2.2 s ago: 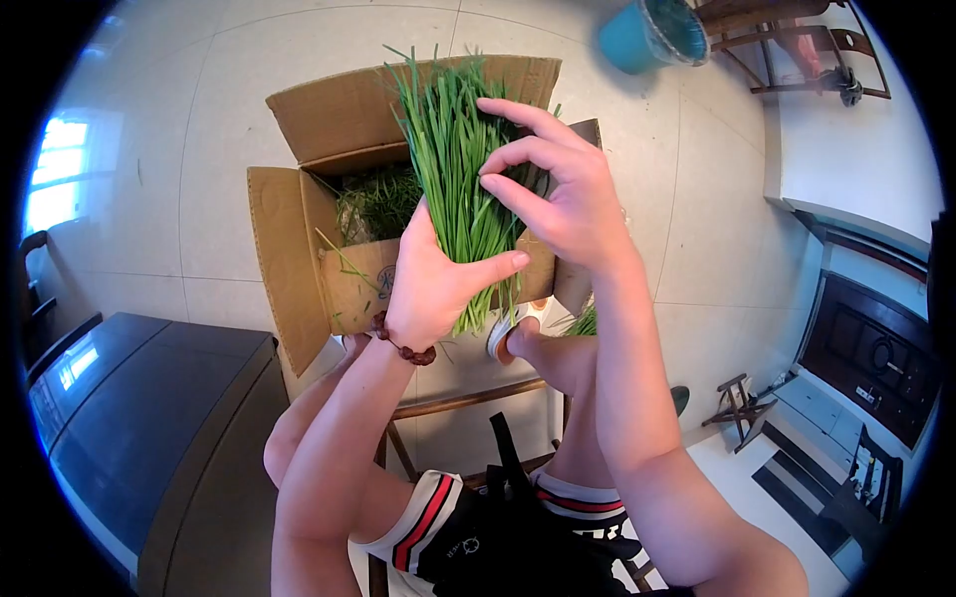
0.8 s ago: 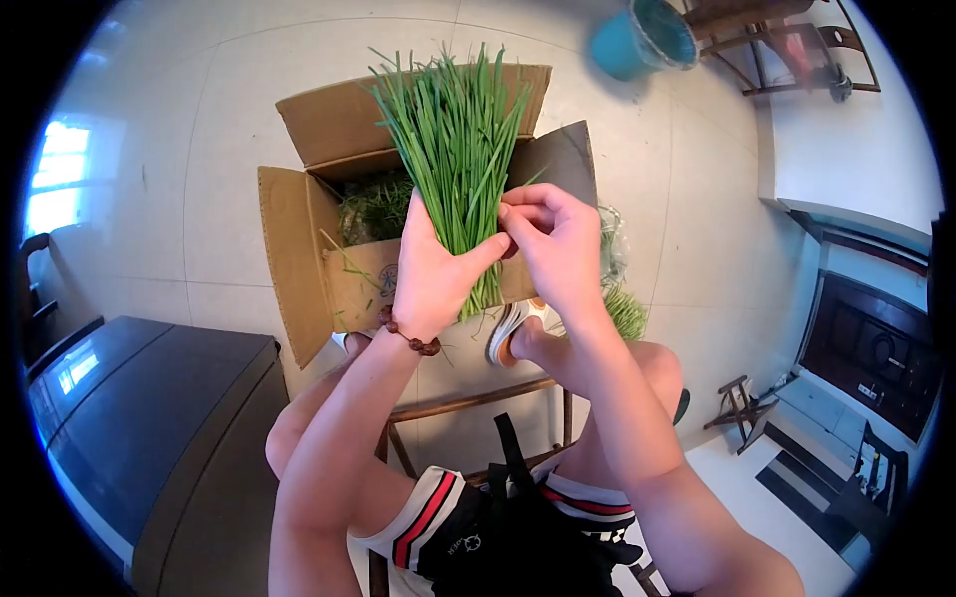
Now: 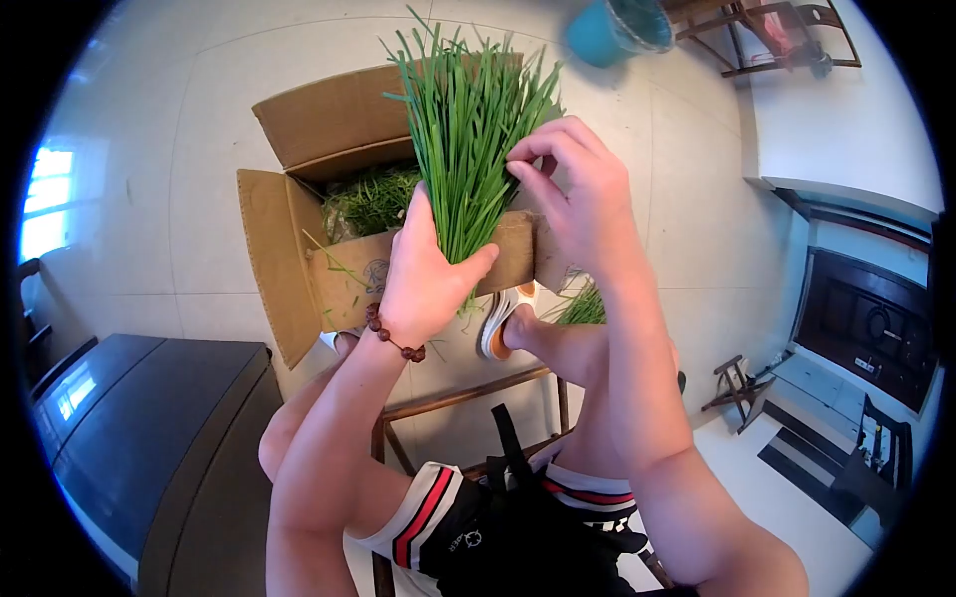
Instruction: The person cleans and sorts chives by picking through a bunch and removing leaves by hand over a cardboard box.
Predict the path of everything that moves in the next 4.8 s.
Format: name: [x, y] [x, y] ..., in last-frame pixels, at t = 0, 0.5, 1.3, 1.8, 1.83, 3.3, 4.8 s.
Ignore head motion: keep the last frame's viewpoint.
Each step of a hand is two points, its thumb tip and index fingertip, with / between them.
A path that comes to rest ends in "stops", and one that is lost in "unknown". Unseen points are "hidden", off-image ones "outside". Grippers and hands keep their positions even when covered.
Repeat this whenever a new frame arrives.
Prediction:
bunch of green chives: [465, 154] [477, 153] [478, 152] [464, 149] [465, 149] [453, 150] [444, 151]
left hand: [492, 245]/[463, 187] [484, 238]/[462, 189] [479, 239]/[461, 197] [478, 231]/[452, 181] [479, 232]/[452, 181] [485, 234]/[458, 177] [477, 228]/[448, 174]
right hand: [516, 170]/[524, 161] [595, 131]/[604, 124] [519, 156]/[519, 148] [549, 148]/[556, 135] [538, 155]/[545, 138] [503, 152]/[506, 147] [518, 120]/[518, 133]

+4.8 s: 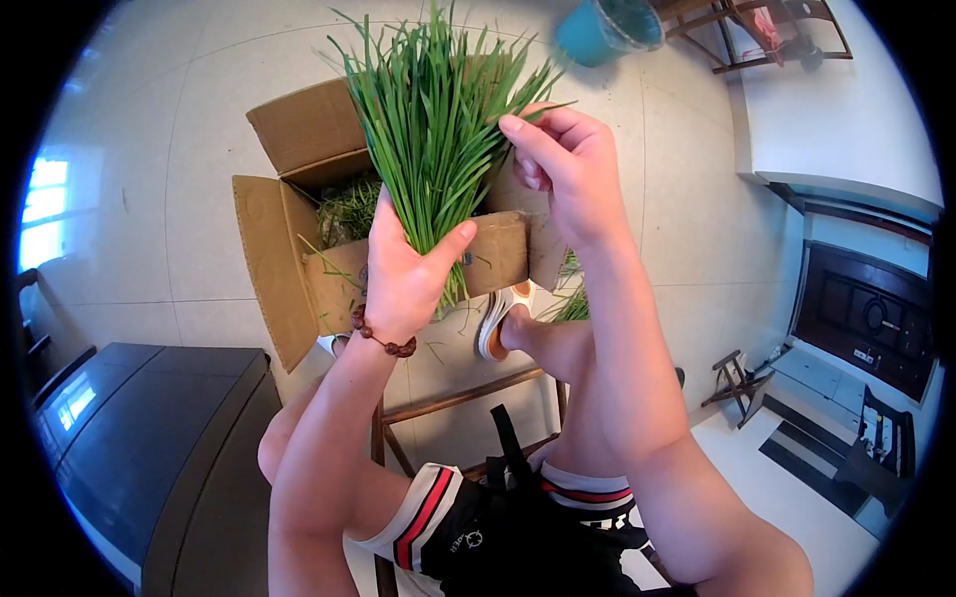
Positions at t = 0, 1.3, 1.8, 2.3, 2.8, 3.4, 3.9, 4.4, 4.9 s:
bunch of green chives: [435, 152] [434, 145] [446, 141] [434, 143] [430, 143] [442, 142] [424, 148] [393, 152] [376, 164]
left hand: [469, 227]/[440, 175] [462, 222]/[431, 169] [459, 220]/[431, 175] [452, 218]/[426, 180] [446, 219]/[423, 179] [451, 223]/[426, 177] [460, 212]/[437, 167] [430, 194]/[404, 155] [396, 177]/[402, 159]
right hand: [506, 119]/[507, 133] [474, 154]/[479, 146] [508, 139]/[516, 133] [473, 155]/[478, 150] [463, 159]/[470, 158] [575, 91]/[575, 92] [425, 179]/[423, 171] [432, 161]/[438, 117] [441, 159]/[460, 104]

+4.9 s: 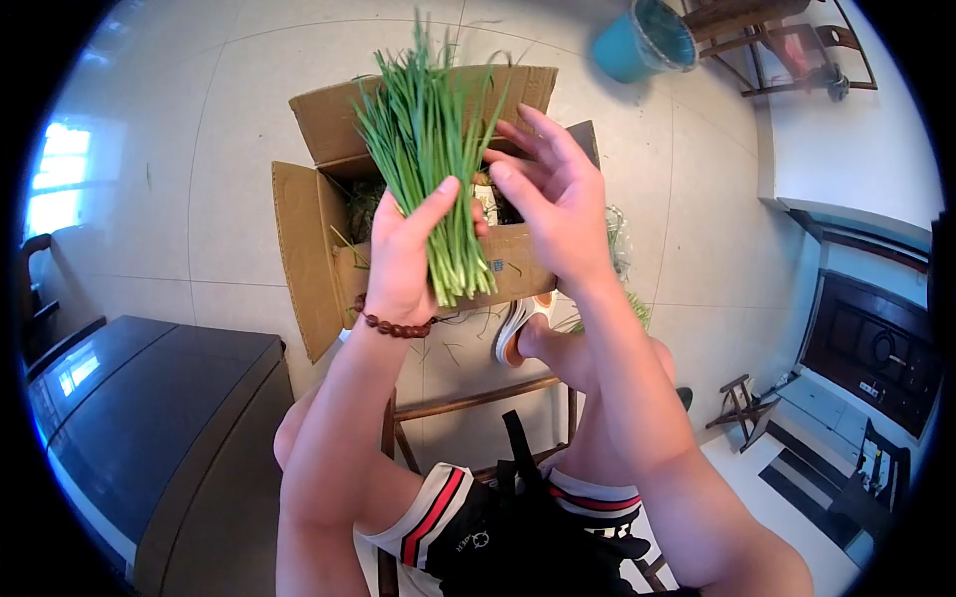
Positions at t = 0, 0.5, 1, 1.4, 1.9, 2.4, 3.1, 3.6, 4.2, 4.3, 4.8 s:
bunch of green chives: [430, 167] [404, 155] [420, 143] [409, 166] [477, 472] [439, 515] [465, 419] [478, 357] [477, 125] [470, 119] [465, 123]
left hand: [451, 182]/[456, 164] [401, 185]/[435, 144] [398, 208]/[443, 141] [406, 233]/[446, 165] [508, 529]/[525, 445] [519, 521]/[491, 500] [529, 435]/[518, 415] [522, 429]/[547, 379] [503, 199]/[500, 159] [494, 186]/[492, 150] [473, 169]/[472, 141]
right hand: [496, 169]/[515, 116] [457, 211]/[446, 203] [452, 209]/[448, 210] [470, 211]/[466, 217] [726, 498]/[719, 495] [675, 530]/[688, 479] [556, 503]/[572, 482] [500, 462]/[486, 392] [510, 199]/[483, 177] [503, 190]/[475, 170] [510, 181]/[486, 160]

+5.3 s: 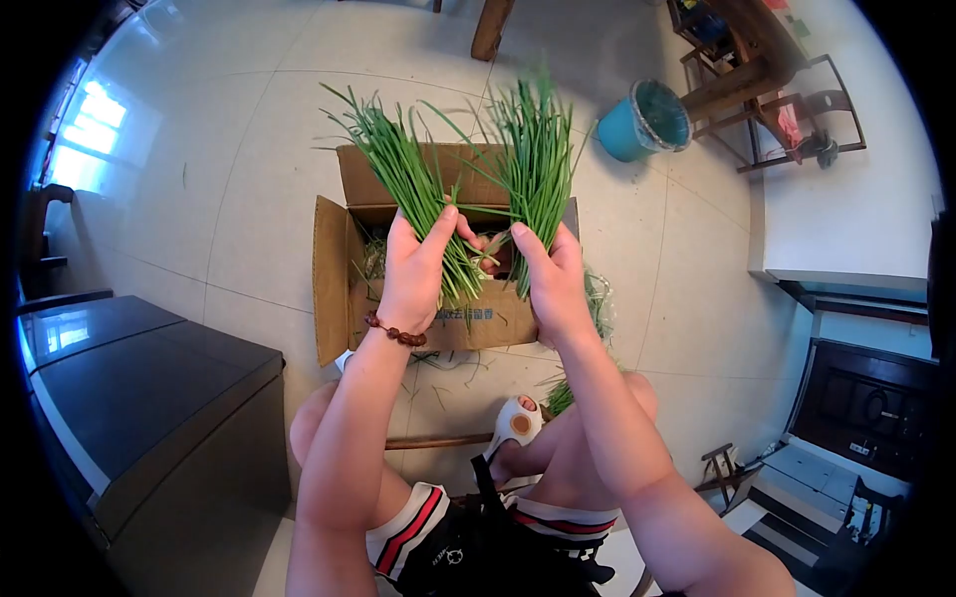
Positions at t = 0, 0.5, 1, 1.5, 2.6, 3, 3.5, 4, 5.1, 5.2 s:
bunch of green chives: [426, 197] [440, 197] [471, 191] [476, 194] [406, 264] [423, 296] [468, 397] outside outside outside
left hand: [451, 211]/[451, 208] [468, 218]/[463, 205] [465, 220]/[457, 206] [484, 235]/[471, 208] [428, 278]/[418, 283] [447, 322]/[436, 331] [445, 425]/[459, 403] outside outside outside
right hand: [516, 226]/[505, 217] [494, 243]/[495, 222] [483, 267]/[487, 235] [504, 253]/[505, 227] [509, 281]/[516, 277] [489, 313]/[496, 318] [496, 453]/[496, 457] outside outside outside

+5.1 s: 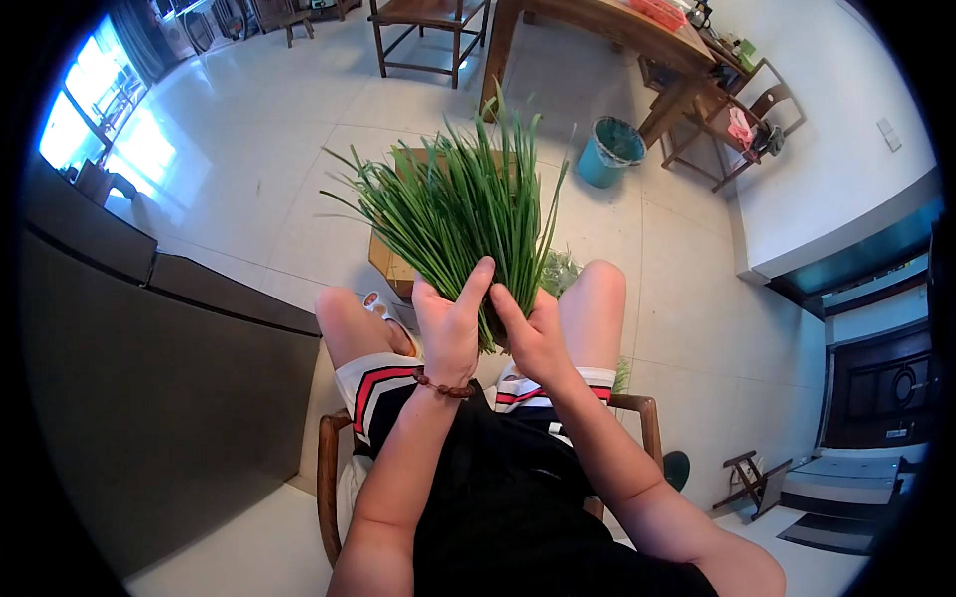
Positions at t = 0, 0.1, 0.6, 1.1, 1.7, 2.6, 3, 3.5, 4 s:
bunch of green chives: [471, 231] [473, 232] [479, 224] [488, 223] [505, 244] [498, 242] [498, 241] [499, 242] [510, 239]
left hand: [488, 263]/[471, 241] [485, 262]/[471, 241] [488, 256]/[481, 241] [485, 256]/[488, 240] [438, 239]/[420, 223] [512, 286]/[471, 237] [515, 299]/[477, 242] [513, 313]/[487, 256] [403, 233]/[367, 216]
right hand: [494, 289]/[487, 299] [502, 288]/[490, 298] [503, 279]/[489, 270] [487, 296]/[486, 274] [493, 319]/[500, 291] [484, 324]/[494, 274] [487, 327]/[495, 278] [485, 321]/[492, 285] [493, 309]/[502, 282]

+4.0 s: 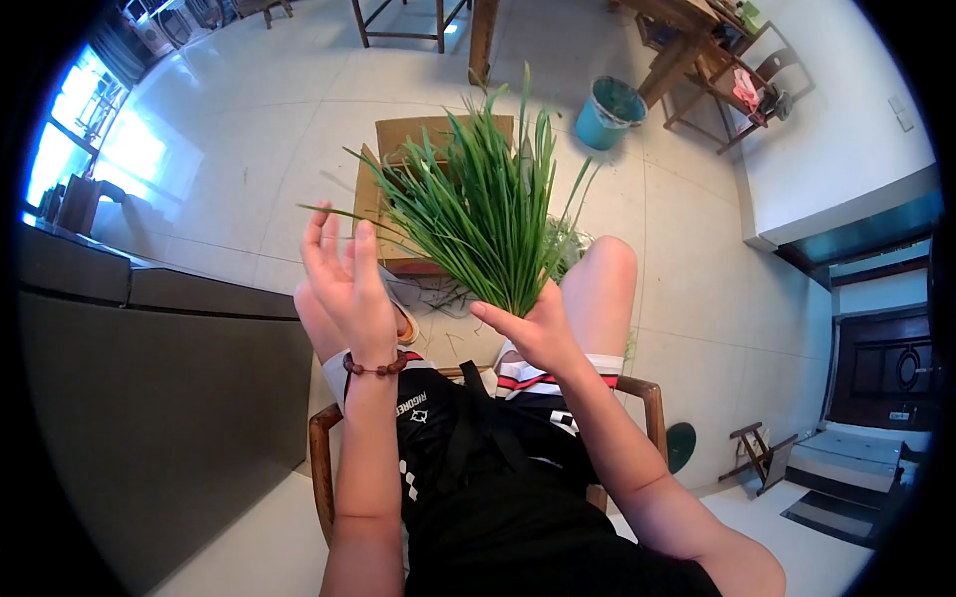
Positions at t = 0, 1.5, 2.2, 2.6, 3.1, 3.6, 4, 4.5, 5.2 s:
left hand: [363, 225]/[325, 208] [465, 216]/[458, 199] [479, 239]/[465, 211] [478, 232]/[471, 213] [465, 216]/[461, 203] [482, 222]/[473, 209] [486, 225]/[477, 213] [466, 215]/[458, 207] [374, 176]/[373, 170]
right hand: [474, 304]/[483, 271] [476, 317]/[479, 272] [479, 314]/[488, 263] [478, 316]/[482, 264] [478, 303]/[483, 267] [479, 307]/[482, 255] [482, 309]/[485, 263] [480, 308]/[485, 265] [497, 291]/[505, 257]

